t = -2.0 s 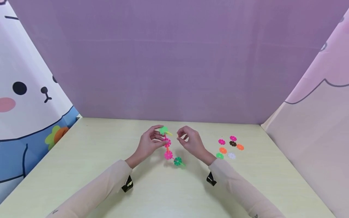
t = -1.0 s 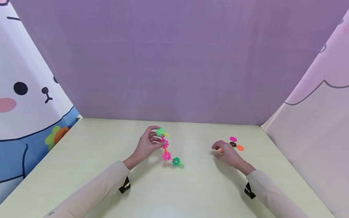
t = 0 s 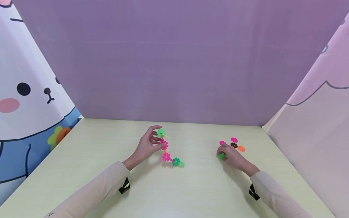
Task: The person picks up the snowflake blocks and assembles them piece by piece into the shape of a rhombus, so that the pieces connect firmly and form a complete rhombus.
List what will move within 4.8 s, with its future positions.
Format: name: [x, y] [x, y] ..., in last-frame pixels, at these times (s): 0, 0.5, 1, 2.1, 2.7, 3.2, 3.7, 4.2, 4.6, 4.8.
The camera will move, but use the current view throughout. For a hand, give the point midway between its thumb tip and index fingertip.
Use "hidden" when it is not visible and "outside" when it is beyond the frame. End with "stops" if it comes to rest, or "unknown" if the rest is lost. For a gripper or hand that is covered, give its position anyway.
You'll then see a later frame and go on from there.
light green snowflake block: [221, 156] [221, 154] [214, 149] [183, 143] [175, 142] [174, 141] stops
right hand: [221, 158] [219, 155] [212, 148] [183, 141] [175, 139] [173, 138] [172, 138] [172, 137] [174, 138] [178, 139]

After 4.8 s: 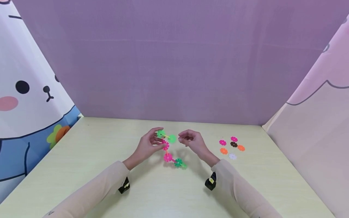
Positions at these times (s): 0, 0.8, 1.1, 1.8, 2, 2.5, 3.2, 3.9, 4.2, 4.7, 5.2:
orange snowflake block: [224, 151] [224, 151] [224, 151] [224, 151] [224, 151] [225, 152] [211, 144] [189, 143] [183, 141] [177, 139] [177, 139]
right hand: [178, 138] [207, 148] [216, 149] [223, 152] [223, 152] [226, 151] [212, 145] [190, 143] [183, 141] [178, 140] [177, 140]

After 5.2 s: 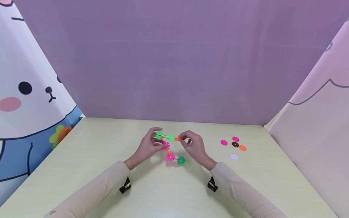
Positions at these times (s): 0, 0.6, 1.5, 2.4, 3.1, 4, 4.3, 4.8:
multicolored snowflake block chain: [167, 146] [166, 147] [163, 151] [161, 151] stops
light green snowflake block: [171, 137] [169, 139] [167, 141] [165, 140] stops
orange snowflake block: [178, 139] [176, 139] [173, 141] [172, 140] stops
right hand: [178, 140] [176, 140] [174, 142] [178, 140] [204, 147] [229, 154] [231, 157] [232, 157]

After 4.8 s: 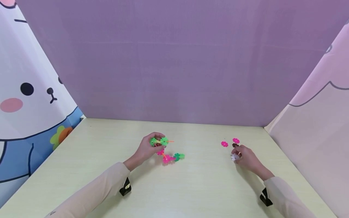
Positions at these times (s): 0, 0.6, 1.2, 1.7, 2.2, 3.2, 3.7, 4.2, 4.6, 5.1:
white snowflake block: [234, 157] [233, 156] [222, 152] [204, 150] [187, 146] [179, 144] stops
right hand: [233, 158] [233, 156] [221, 150] [203, 149] [186, 145] [176, 142] stops

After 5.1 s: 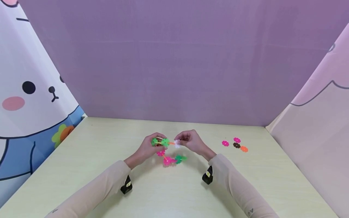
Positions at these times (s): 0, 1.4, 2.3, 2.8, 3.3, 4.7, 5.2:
pink snowflake block: [225, 143] [225, 143] [225, 143] [225, 143] [225, 143] [221, 140] [210, 143]
right hand: [175, 142] [176, 140] [206, 142] [220, 141] [224, 144] [222, 140] [210, 144]

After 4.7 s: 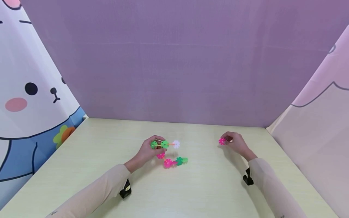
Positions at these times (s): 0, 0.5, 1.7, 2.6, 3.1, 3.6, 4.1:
pink snowflake block: [222, 141] [210, 144] [184, 148] [184, 145] [183, 145] [183, 145] [180, 145]
right hand: [222, 141] [211, 145] [184, 149] [183, 147] [183, 147] [182, 146] [179, 146]

